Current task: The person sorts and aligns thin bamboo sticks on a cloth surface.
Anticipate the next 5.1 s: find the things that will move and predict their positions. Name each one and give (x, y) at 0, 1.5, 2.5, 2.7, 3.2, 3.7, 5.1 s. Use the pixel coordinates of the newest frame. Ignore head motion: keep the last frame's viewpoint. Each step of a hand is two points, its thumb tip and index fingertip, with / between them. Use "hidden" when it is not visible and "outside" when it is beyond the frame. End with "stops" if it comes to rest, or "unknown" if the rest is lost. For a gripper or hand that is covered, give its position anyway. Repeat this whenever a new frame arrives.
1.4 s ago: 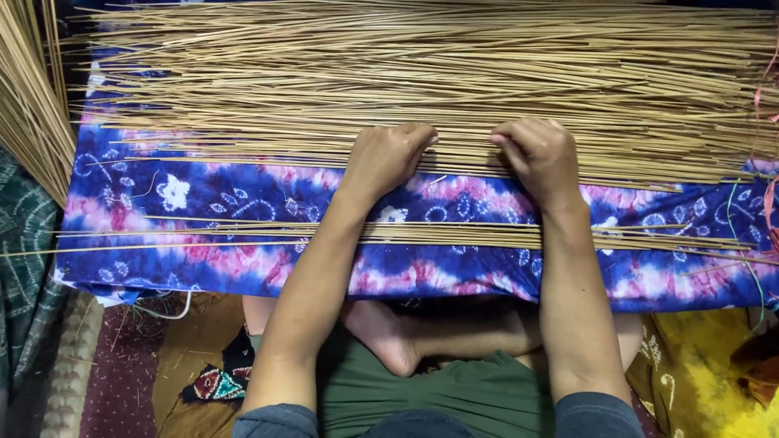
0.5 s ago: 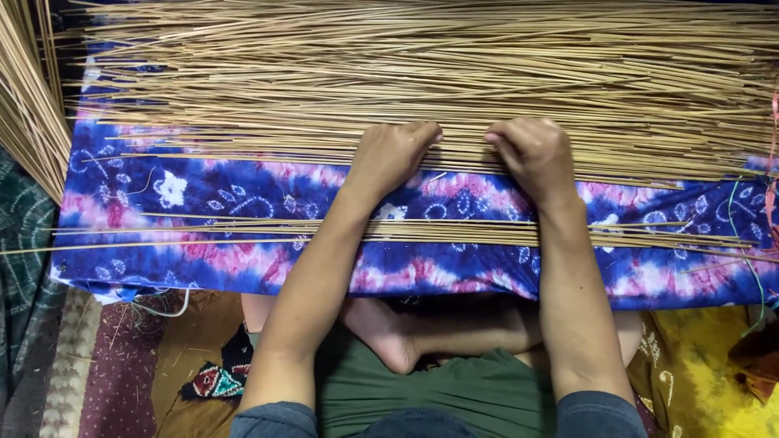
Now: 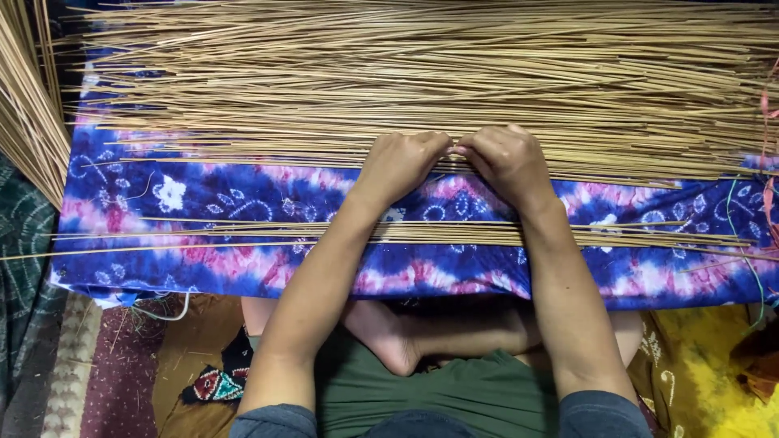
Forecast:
left hand: (438, 152)/(447, 145) (444, 153)/(451, 148) (433, 146)/(444, 143) (414, 135)/(426, 128) (437, 145)/(447, 142) (416, 138)/(427, 130) (429, 143)/(427, 140)
right hand: (464, 149)/(462, 148) (463, 148)/(463, 148) (473, 146)/(471, 143) (487, 138)/(487, 135) (465, 144)/(465, 143) (486, 137)/(484, 134) (478, 142)/(481, 140)

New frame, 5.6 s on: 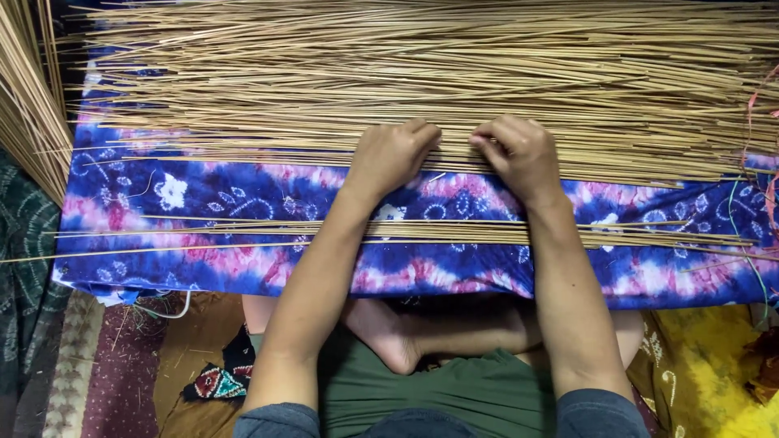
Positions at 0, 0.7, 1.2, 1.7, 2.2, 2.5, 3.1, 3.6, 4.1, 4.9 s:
long thin bamboo stick: (454, 136) (455, 141) (455, 141) (458, 134) (457, 131) (455, 136) (451, 206) (444, 214) hidden hidden
left hand: (430, 143)/(432, 140) (438, 146)/(438, 144) (436, 146)/(432, 146) (433, 144)/(435, 141) (425, 139)/(422, 138) (414, 144)/(416, 138) (330, 233)/(320, 207) (320, 223)/(310, 211) (377, 120)/(365, 153) (386, 120)/(396, 112)
right hand: (476, 138)/(479, 137) (464, 143)/(466, 141) (473, 144)/(471, 142) (486, 132)/(477, 130) (513, 118)/(517, 114) (497, 135)/(489, 136) (580, 233)/(587, 211) (569, 223)/(569, 212) (504, 137)/(505, 128) (522, 118)/(527, 118)

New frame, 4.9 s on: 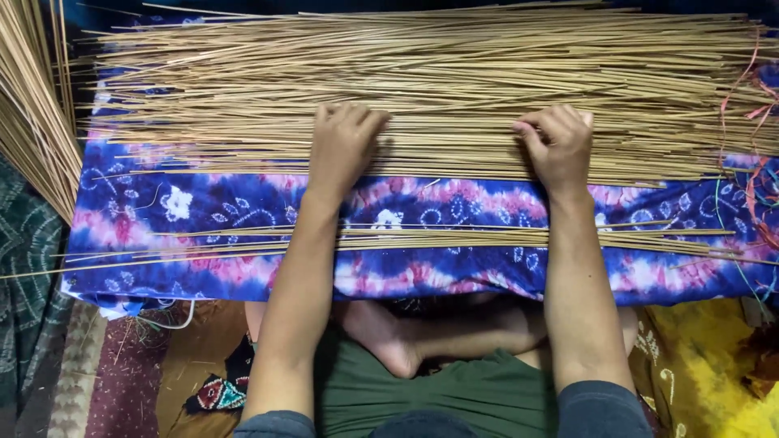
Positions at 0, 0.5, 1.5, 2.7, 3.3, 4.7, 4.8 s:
left hand: (381, 127)/(390, 119) (409, 144)/(405, 140) (422, 153)/(422, 149) (412, 151)/(411, 149) (413, 145)/(409, 144) (416, 150)/(414, 149) (410, 148)/(409, 144)
right hand: (513, 122)/(517, 122) (492, 134)/(496, 133) (464, 148)/(464, 147) (472, 145)/(472, 143) (471, 140)/(473, 140) (475, 143)/(476, 142) (483, 141)/(486, 139)

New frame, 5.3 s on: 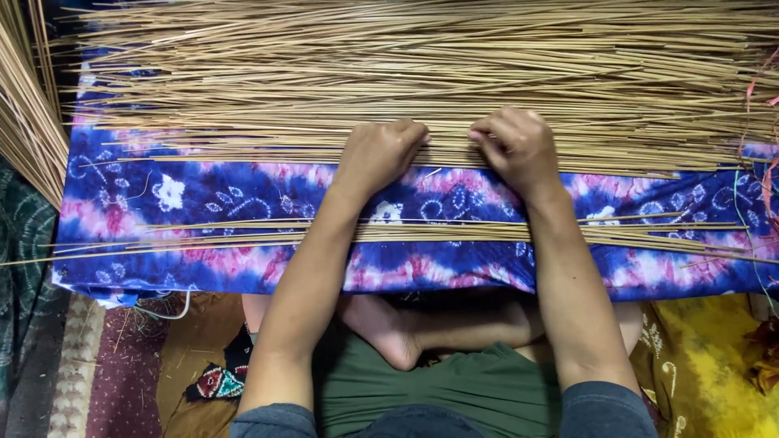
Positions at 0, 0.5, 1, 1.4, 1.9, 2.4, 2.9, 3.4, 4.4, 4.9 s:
left hand: (419, 140)/(420, 139) (427, 147)/(431, 141) (415, 141)/(419, 136) (412, 142)/(415, 137) (419, 141)/(423, 135) (429, 150)/(435, 144) (425, 151)/(431, 144) (427, 148)/(431, 145) (437, 150)/(435, 149) (420, 141)/(424, 139)
right hand: (475, 133)/(477, 132) (465, 139)/(466, 137) (481, 131)/(482, 131) (487, 130)/(490, 129) (476, 133)/(478, 131) (454, 144)/(455, 144) (461, 146)/(460, 146) (463, 143)/(465, 143) (454, 150)/(451, 148) (468, 144)/(467, 142)

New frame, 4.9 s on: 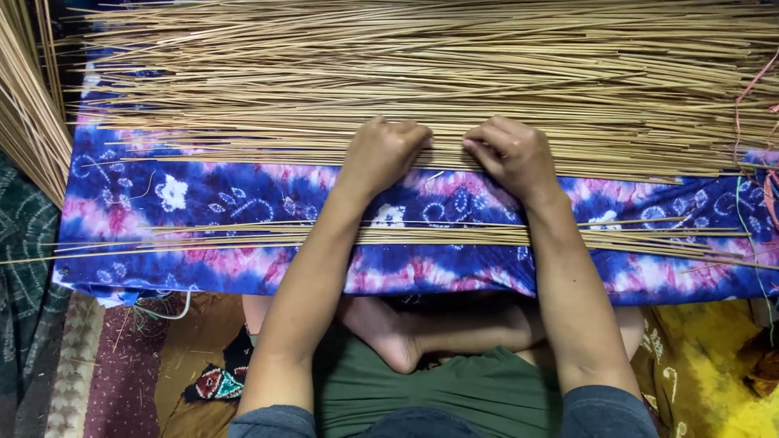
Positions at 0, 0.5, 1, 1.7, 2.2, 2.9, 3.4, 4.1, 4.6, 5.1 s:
left hand: (423, 141)/(426, 139) (411, 134)/(417, 132) (423, 143)/(425, 140) (412, 138)/(417, 136) (417, 137)/(416, 135) (417, 138)/(415, 137) (414, 137)/(413, 134) (418, 135)/(405, 133) (414, 135)/(410, 135) (427, 141)/(425, 140)
right hand: (470, 144)/(470, 142) (485, 134)/(485, 132) (473, 142)/(474, 139) (489, 134)/(489, 133) (483, 132)/(482, 131) (483, 135)/(485, 133) (487, 134)/(489, 135) (484, 128)/(486, 129) (478, 129)/(483, 130) (457, 138)/(459, 137)

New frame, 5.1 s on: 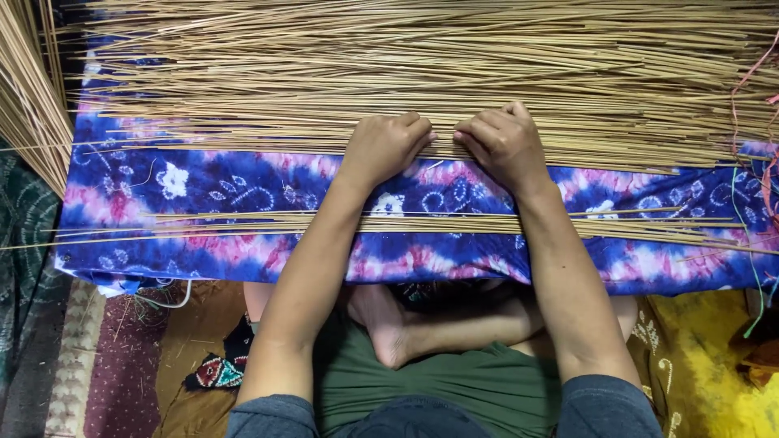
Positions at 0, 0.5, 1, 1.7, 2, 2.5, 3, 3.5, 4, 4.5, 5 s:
left hand: (426, 134)/(423, 133) (423, 131)/(419, 130) (423, 131)/(419, 128) (426, 137)/(417, 137) (432, 147)/(432, 140) (429, 147)/(428, 142) (424, 145)/(421, 143) (418, 142)/(416, 140) (422, 143)/(420, 141) (418, 143)/(413, 143) (413, 136)/(408, 138)
right hand: (456, 131)/(458, 130) (470, 125)/(472, 125) (473, 128)/(473, 122) (467, 134)/(470, 134) (457, 145)/(457, 141) (462, 147)/(461, 143) (462, 145)/(462, 144) (483, 136)/(482, 138) (473, 140)/(472, 139) (469, 140)/(468, 139) (483, 131)/(482, 131)

